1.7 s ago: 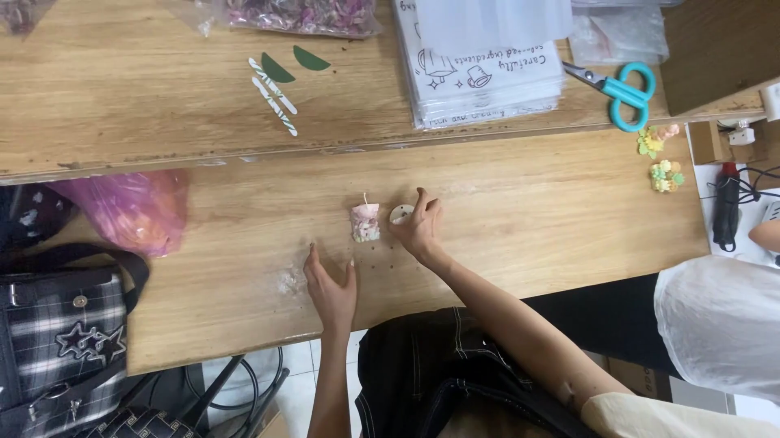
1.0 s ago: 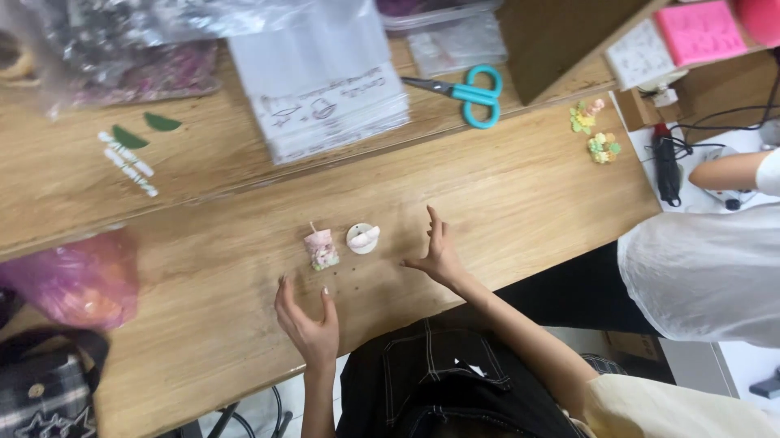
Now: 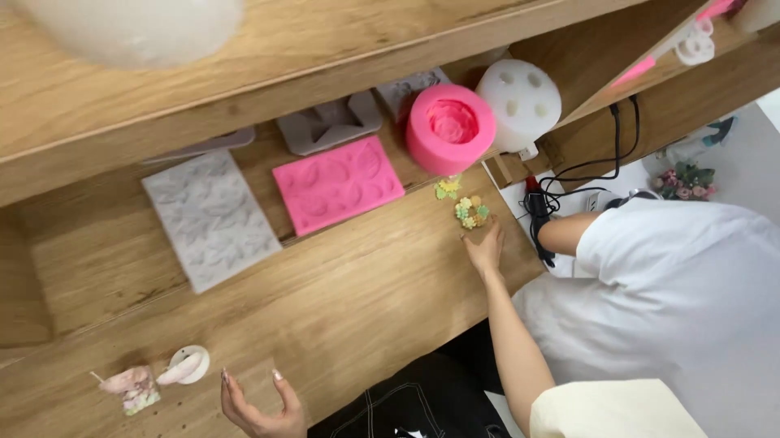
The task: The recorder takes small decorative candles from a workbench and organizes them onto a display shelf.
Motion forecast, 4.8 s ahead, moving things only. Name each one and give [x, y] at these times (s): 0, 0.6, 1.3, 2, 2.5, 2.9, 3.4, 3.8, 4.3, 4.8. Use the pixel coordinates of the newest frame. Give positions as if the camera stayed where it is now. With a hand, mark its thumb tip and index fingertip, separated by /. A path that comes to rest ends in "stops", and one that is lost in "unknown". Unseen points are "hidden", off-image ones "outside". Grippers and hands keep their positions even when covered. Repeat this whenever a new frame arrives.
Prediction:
green, yellow and orange flower wreath candle: [472, 212] [473, 209] [348, 259] [148, 435] [147, 434] [167, 428] stops
yellow flower candle with green leaves: [448, 187] [448, 187] [448, 187] [448, 187] [448, 187] [448, 187] [448, 187] [448, 187] [465, 176] [418, 178]
left hand: [273, 369]/[227, 373] [319, 374]/[283, 361] [249, 409]/[207, 401] outside outside outside outside [308, 396]/[269, 384] [350, 386]/[315, 376] [317, 376]/[280, 371]
right hand: [461, 232]/[494, 209] [459, 221]/[488, 195] [343, 278]/[350, 232] outside/[120, 424] outside/[115, 428] outside [360, 285]/[369, 260] [436, 191]/[455, 169] [467, 159]/[477, 154] [413, 163]/[422, 156]

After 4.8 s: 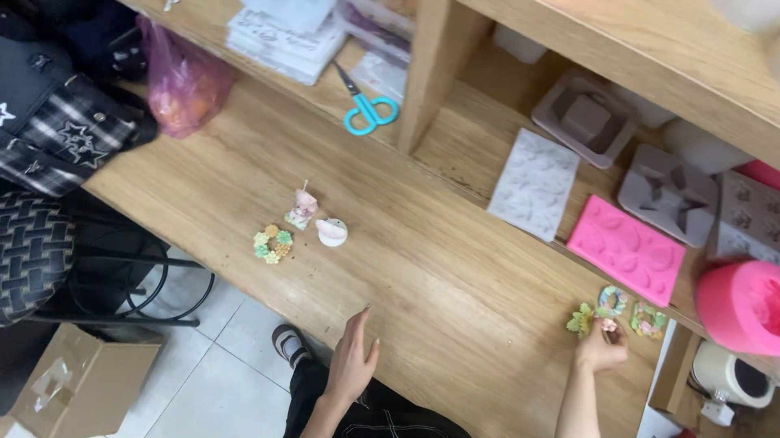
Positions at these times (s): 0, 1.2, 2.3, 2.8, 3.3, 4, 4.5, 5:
yellow flower candle with green leaves: [590, 321] [321, 269] [315, 261] stops
small blue pastel ring candle: [612, 299] [612, 299] [612, 299] [624, 305] [637, 311] [596, 272] [428, 264] [280, 222]
left hand: [376, 340]/[365, 307] [327, 299]/[337, 299] [329, 330]/[339, 333] [377, 363]/[382, 363] [376, 367]/[378, 366] [353, 342]/[352, 343] [367, 318]/[366, 313] [251, 231]/[255, 221]
right hand: [601, 308]/[615, 312] [319, 266]/[344, 251] [358, 298]/[410, 278] [585, 376]/[621, 382] [616, 297]/[677, 306] [587, 264]/[630, 266] [421, 274]/[456, 257] [271, 230]/[302, 218]

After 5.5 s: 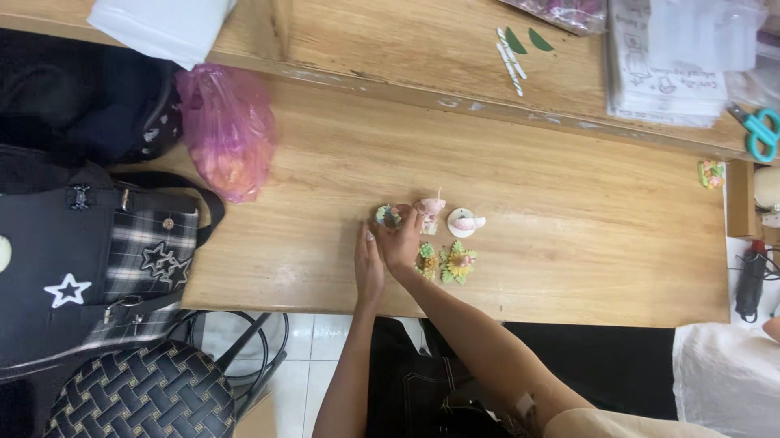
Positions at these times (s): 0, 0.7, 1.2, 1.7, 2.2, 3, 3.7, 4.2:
square floral frame candle with pink roses: [712, 174] [712, 174] [712, 174] [712, 174] [716, 179] [705, 158] [493, 216] [395, 259]
left hand: [367, 233]/[365, 221] [366, 222]/[359, 209] [405, 228]/[395, 209] [534, 276]/[505, 256] [503, 341]/[462, 340] [503, 308]/[460, 309] [457, 254]/[458, 231] [360, 261]/[383, 241]
right hand: [374, 223]/[398, 208] [394, 249]/[407, 224] [583, 232]/[598, 224] [703, 225]/[727, 221] [691, 176]/[740, 170] [696, 152]/[723, 151] [511, 237]/[524, 198] [410, 291]/[427, 244]

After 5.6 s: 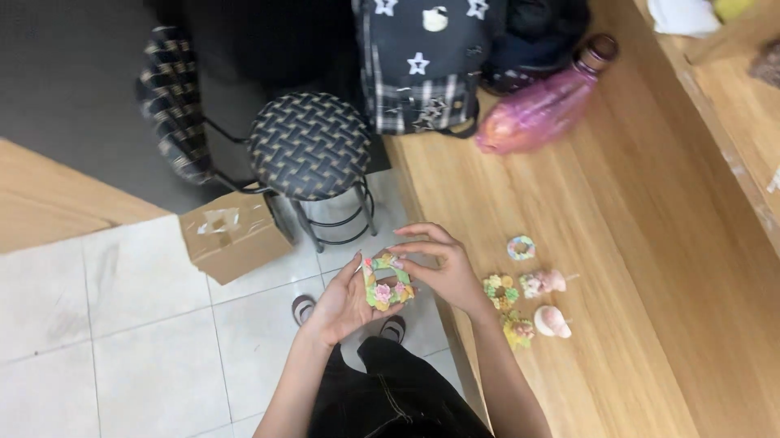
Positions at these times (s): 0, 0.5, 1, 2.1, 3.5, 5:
square floral frame candle with pink roses: [388, 280] [68, 319] outside outside hidden hidden
left hand: [357, 255]/[394, 256] [90, 298]/[134, 268] outside outside unknown
right hand: [400, 266]/[392, 249] [102, 285]/[82, 272] outside outside unknown

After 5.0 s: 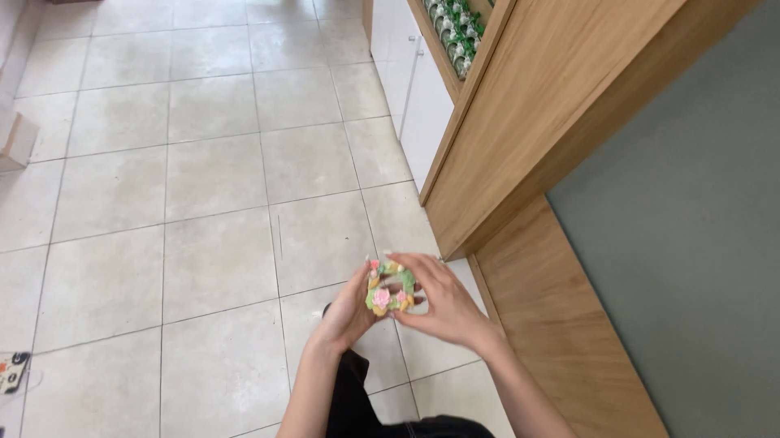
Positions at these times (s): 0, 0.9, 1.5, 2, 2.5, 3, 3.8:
square floral frame candle with pink roses: [391, 287] [441, 10] outside outside outside outside outside
left hand: [364, 256]/[399, 262] outside/[416, 19] outside outside outside outside outside
right hand: [393, 309]/[387, 250] [434, 25]/outside outside outside outside outside outside

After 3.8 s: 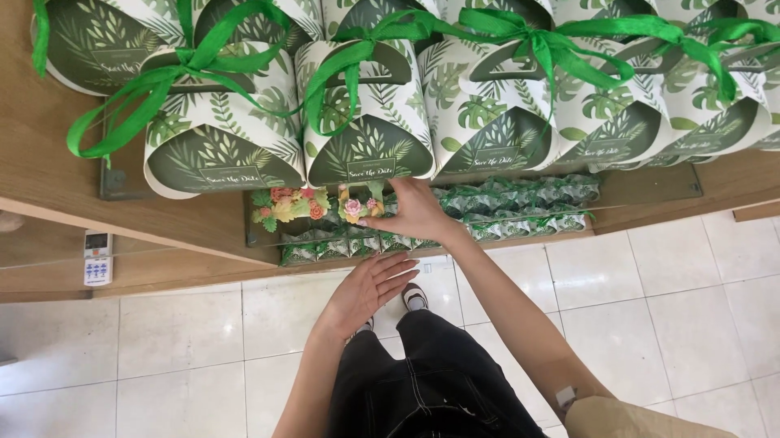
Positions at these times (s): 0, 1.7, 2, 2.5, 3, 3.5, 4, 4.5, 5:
right hand: [366, 225]/[380, 182] outside outside outside outside outside outside outside outside

